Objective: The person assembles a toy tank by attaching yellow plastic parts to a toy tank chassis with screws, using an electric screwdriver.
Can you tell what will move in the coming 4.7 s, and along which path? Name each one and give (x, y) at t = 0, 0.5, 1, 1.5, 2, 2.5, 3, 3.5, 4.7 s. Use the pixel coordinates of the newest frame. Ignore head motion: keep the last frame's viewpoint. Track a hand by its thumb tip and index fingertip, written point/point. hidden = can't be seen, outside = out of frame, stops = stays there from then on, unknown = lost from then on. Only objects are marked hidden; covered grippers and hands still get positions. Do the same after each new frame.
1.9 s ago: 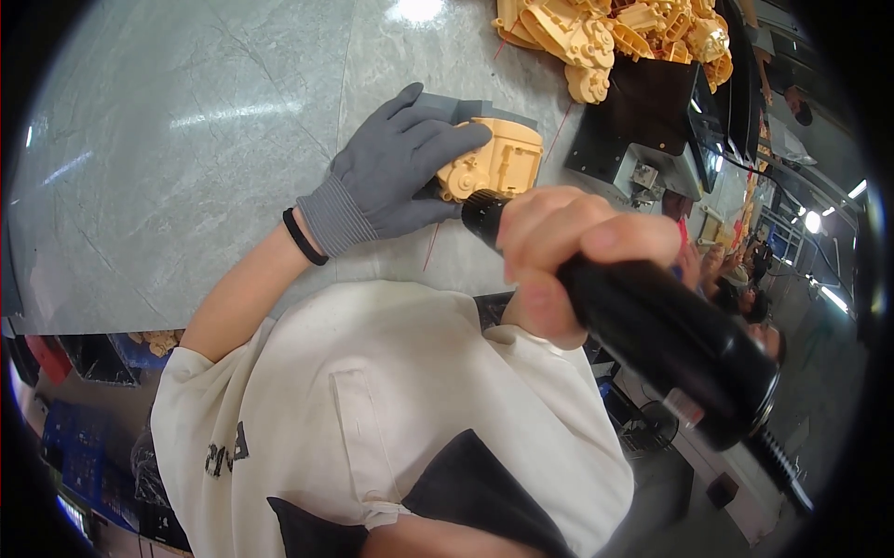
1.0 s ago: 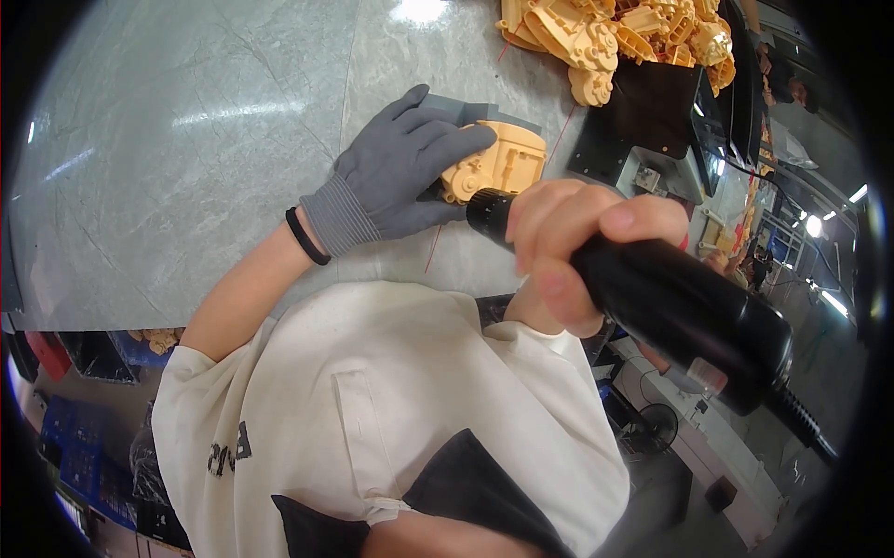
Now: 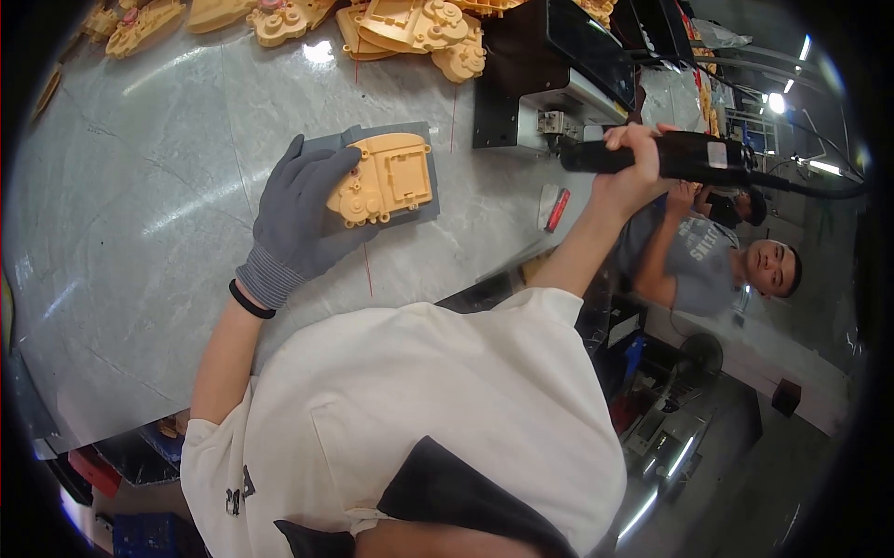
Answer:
black electric screwdriver: (662, 156) (659, 165) (672, 198) (668, 167) (613, 166) (533, 106) (504, 85) (608, 237) (604, 208)
black smartphone: (592, 47) (592, 47) (592, 47) (592, 47) (592, 47) (592, 47) (592, 47) (592, 47) (622, 46)
left hand: (368, 222)/(359, 151) (369, 224)/(358, 151) (363, 222)/(351, 150) (361, 225)/(348, 153) (370, 228)/(355, 147) (370, 238)/(363, 153) (371, 237)/(367, 152) (465, 13)/(474, 14) outside
right hand: (631, 135)/(658, 125) (647, 140)/(675, 140) (653, 161)/(678, 160) (642, 136)/(663, 136) (502, 145)/(559, 75) (391, 121)/(446, 56) (374, 118)/(429, 60) (598, 230)/(616, 205) (582, 201)/(600, 183)

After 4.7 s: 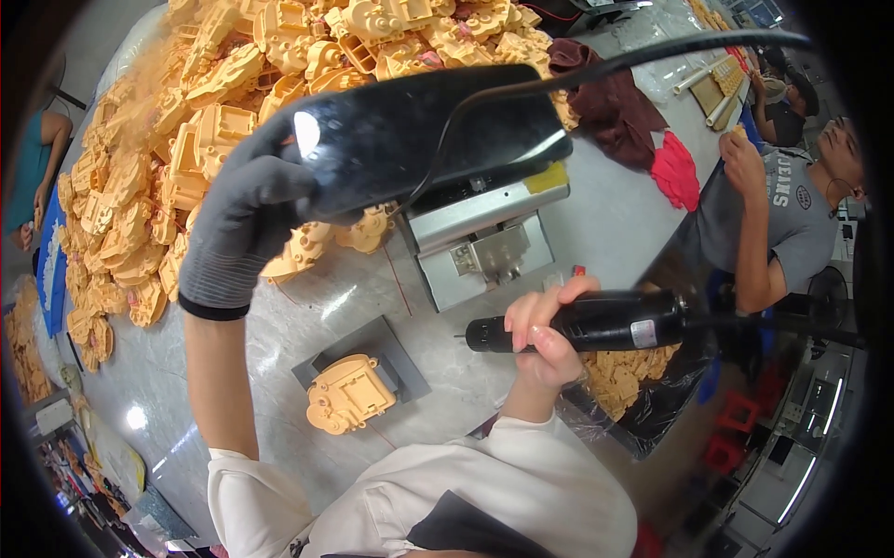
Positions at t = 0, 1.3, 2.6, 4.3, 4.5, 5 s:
black electric screwdriver: (577, 324) (636, 375) (561, 338) (546, 364) (552, 363) (512, 335)
black smartphone: (426, 137) (445, 153) stops
yellow plastic tank chassis: hidden hidden hidden (340, 235) (292, 248) (300, 230)
left hand: (298, 175)/(331, 107) (379, 409)/(348, 360) (219, 554)/(202, 552) (324, 248)/(315, 200) (270, 265)/(263, 227) (192, 352)/(180, 322)
right hand: (541, 331)/(565, 288) (638, 383)/(683, 325) (542, 329)/(560, 271) (495, 377)/(523, 330) (490, 375)/(518, 331) (449, 351)/(475, 304)

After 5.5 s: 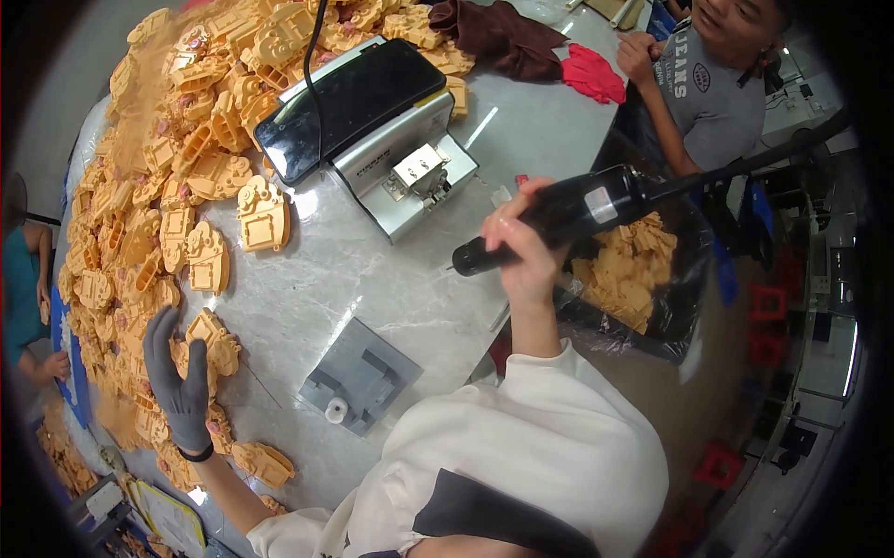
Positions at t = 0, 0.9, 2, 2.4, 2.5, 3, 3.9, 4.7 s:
black electric screwdriver: (552, 220) (528, 183) (573, 214) (588, 222) (589, 226) (584, 241) (557, 249) (567, 247)
yellow plastic tank chassis: hidden hidden hidden (227, 205) (211, 240) (318, 298) (344, 382) (360, 352)
yellow plastic tank chassis: (263, 213) (263, 213) (303, 276) (295, 263) stops
left hand: (191, 344)/(171, 315) (275, 78)/(266, 50) (311, 232)/(290, 175) (226, 222)/(206, 211) (224, 254)/(203, 239) (318, 306)/(301, 288) (363, 396)/(311, 348) (384, 430)/(327, 392)
right hand: (504, 221)/(523, 183) (516, 189)/(526, 139) (555, 211)/(574, 161) (565, 221)/(583, 172) (566, 222)/(584, 176) (566, 227)/(583, 175) (556, 224)/(563, 168) (562, 223)/(576, 169)

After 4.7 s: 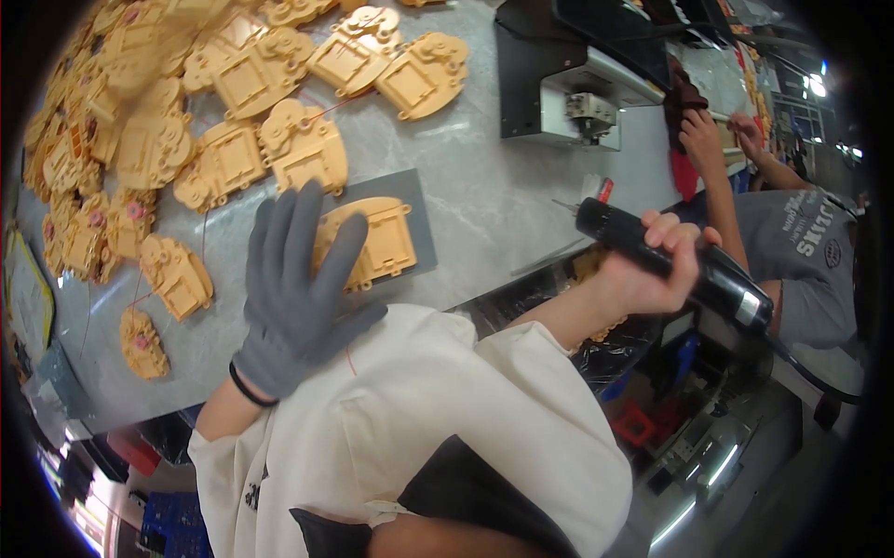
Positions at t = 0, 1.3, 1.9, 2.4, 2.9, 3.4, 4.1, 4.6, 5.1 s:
black electric screwdriver: (673, 262) (704, 144) (604, 304) (575, 295) (732, 172) (606, 328) (481, 329) (693, 259) (667, 237)
left hand: (370, 307)/(360, 224) (399, 251)/(375, 183) (401, 248)/(384, 184) (399, 250)/(384, 180) (397, 251)/(378, 186) (408, 255)/(381, 180) stops
right hand: (692, 247)/(714, 226) (676, 100)/(701, 95) (532, 282)/(616, 220) (473, 270)/(543, 223) (701, 123)/(729, 126) (550, 335)/(644, 290) (391, 306)/(439, 267) (654, 217)/(706, 182) (640, 210)/(688, 177)

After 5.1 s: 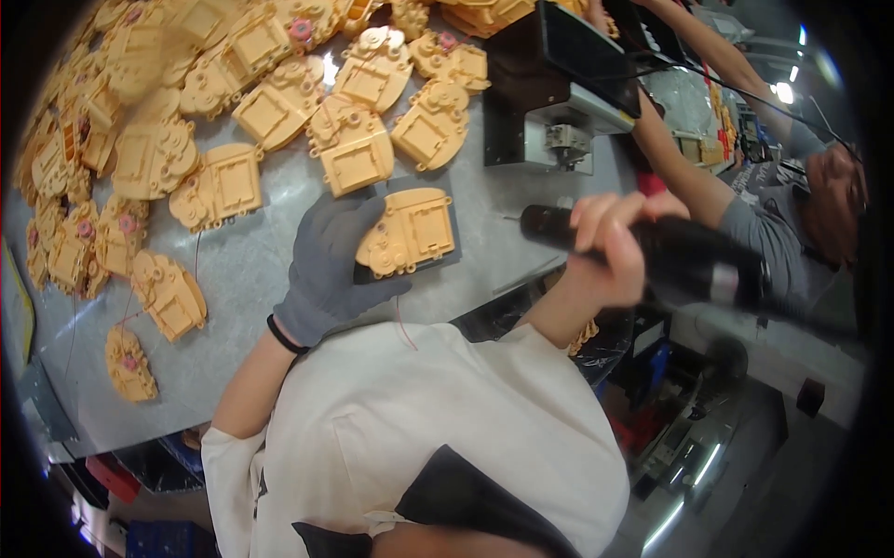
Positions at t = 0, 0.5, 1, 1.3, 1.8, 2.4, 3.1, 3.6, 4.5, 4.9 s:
black electric screwdriver: (643, 248) (539, 197) (512, 180) (532, 168) (644, 291) (600, 234) (597, 240) (557, 229) (586, 243) (585, 237)
yellow plastic tank chassis: (407, 232) (407, 232) (407, 232) (409, 226) (364, 283) hidden hidden hidden hidden hidden
yellow plastic tank chassis: (169, 294) (169, 294) (169, 294) (169, 294) (169, 294) (169, 294) (218, 274) (306, 275) (386, 257) (398, 278)
left hand: (401, 276)/(384, 202) (401, 277)/(376, 200) (409, 272)/(385, 186) (412, 261)/(375, 180) (330, 310)/(313, 279) (145, 388)/(111, 389) (201, 292)/(179, 235) (295, 286)/(262, 260) (381, 297)/(388, 232) (392, 312)/(376, 248)
right hand: (620, 228)/(659, 198) (458, 187)/(501, 117) (407, 179)/(444, 123) (421, 167)/(463, 99) (672, 295)/(711, 248) (612, 223)/(628, 189) (587, 225)/(609, 199) (535, 212)/(562, 184) (581, 223)/(602, 197) (578, 220)/(599, 198)

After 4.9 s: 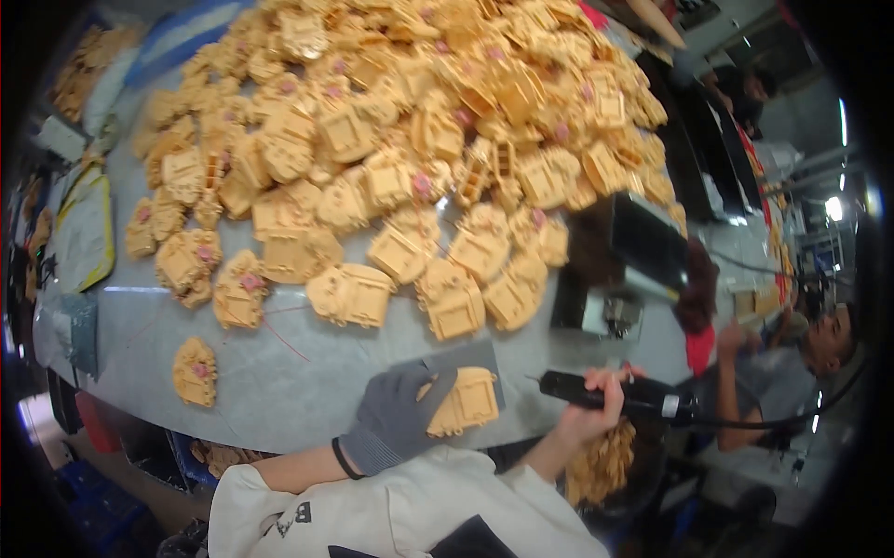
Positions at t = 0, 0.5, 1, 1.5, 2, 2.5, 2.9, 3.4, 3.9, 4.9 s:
black electric screwdriver: (617, 395) (611, 379) (625, 399) (702, 342) (606, 432) (586, 430) (569, 438) (697, 342) (544, 455) (686, 425)
yellow plastic tank chassis: (460, 400) (467, 384) (478, 369) stops
left hand: (446, 425)/(449, 373) (466, 419)/(498, 376) (440, 432)/(472, 380) (434, 399)/(443, 346) (466, 396)/(468, 350) (464, 399)/(470, 354) (465, 398)/(471, 354) (457, 397)/(462, 349) (461, 397)/(467, 348) (467, 406)/(473, 355)
right hand: (613, 380)/(636, 362) (606, 367)/(631, 346) (625, 383)/(649, 364) (681, 317)/(703, 310) (574, 421)/(622, 388) (559, 426)/(611, 397) (519, 424)/(568, 408) (680, 316)/(707, 307) (505, 453)/(555, 436) (678, 393)/(718, 377)

